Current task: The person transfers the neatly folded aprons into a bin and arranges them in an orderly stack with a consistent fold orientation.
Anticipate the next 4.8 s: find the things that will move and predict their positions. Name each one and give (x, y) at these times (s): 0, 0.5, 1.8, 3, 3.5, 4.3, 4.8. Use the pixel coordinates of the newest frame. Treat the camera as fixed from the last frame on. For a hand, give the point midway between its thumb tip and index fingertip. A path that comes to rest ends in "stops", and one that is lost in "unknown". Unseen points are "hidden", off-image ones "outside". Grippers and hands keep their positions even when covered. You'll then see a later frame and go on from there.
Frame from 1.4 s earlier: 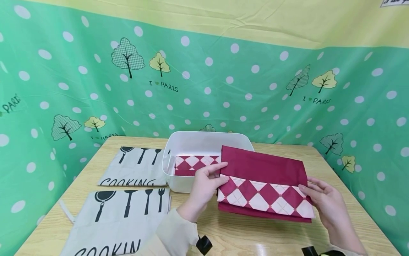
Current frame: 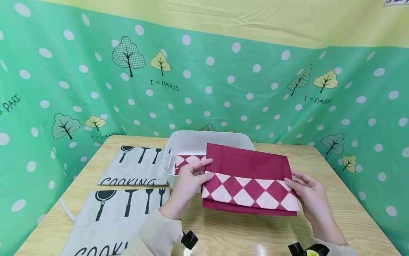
burgundy apron with diamond band: (249, 179) (244, 177) (227, 161) (218, 148) (215, 146) (208, 163) (208, 163)
left hand: (210, 167) (205, 165) (188, 152) (178, 135) (178, 134) (178, 140) (177, 140)
right hand: (287, 176) (282, 172) (263, 153) (253, 142) (250, 140) (246, 147) (247, 146)

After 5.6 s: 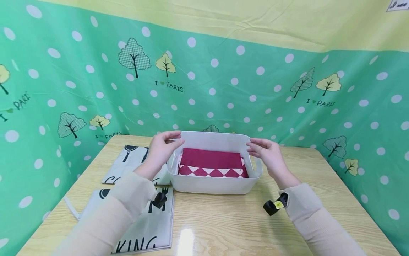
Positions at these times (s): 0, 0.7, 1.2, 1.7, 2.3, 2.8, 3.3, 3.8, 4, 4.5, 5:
left hand: (178, 136) (172, 141) (168, 146) (160, 151) (150, 158) (144, 166) (139, 173) (131, 181) (129, 183) (124, 188) (115, 191)
right hand: (249, 142) (243, 141) (236, 146) (231, 150) (221, 158) (216, 165) (206, 174) (195, 181) (189, 183) (177, 194) (173, 198)

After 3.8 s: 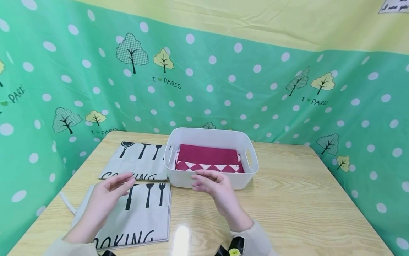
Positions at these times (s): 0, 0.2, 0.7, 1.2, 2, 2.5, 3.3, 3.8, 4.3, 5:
left hand: (129, 177) (126, 179) (121, 183) (112, 187) (96, 189) (88, 190) (81, 195) (82, 200) stops
right hand: (193, 176) (188, 178) (175, 189) (171, 193) (168, 202) (167, 204) (169, 204) (170, 208) (164, 212) (166, 214)

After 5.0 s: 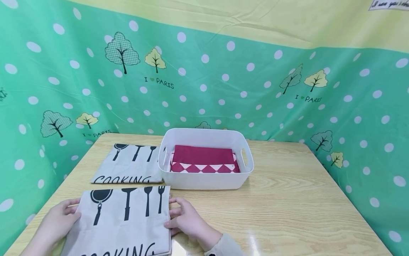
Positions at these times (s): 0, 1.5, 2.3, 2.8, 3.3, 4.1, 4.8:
white COOKING apron with utensil print: (121, 222) (133, 205) (149, 196) (156, 193) (162, 188) (168, 181) (176, 176)
left hand: (73, 208) (78, 189) (94, 181) (103, 182) (109, 174) (116, 167) (124, 161)
right hand: (161, 217) (177, 196) (190, 183) (198, 177) (205, 173) (212, 170) (219, 167)

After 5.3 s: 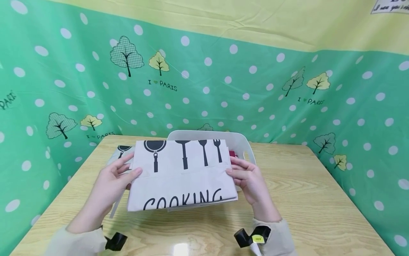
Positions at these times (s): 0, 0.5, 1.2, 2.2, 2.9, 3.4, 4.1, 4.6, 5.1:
white COOKING apron with utensil print: (183, 174) (187, 170) (194, 162) (202, 152) (205, 147) (207, 147) (208, 151) (207, 154) (206, 162)
left hand: (134, 160) (138, 154) (149, 151) (156, 139) (162, 132) (166, 134) (168, 139) stops
right hand: (225, 166) (229, 162) (235, 157) (241, 150) (244, 145) (245, 146) (245, 149) stops

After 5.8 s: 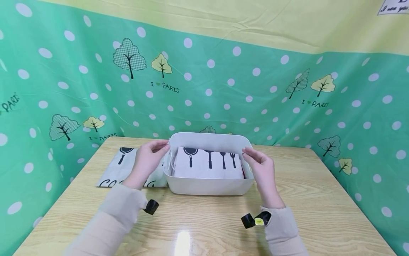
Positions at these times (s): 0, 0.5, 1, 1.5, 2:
left hand: (164, 144) (159, 145) (156, 149) (151, 153) (148, 158)
right hand: (243, 152) (236, 155) (228, 161) (219, 169) (210, 176)

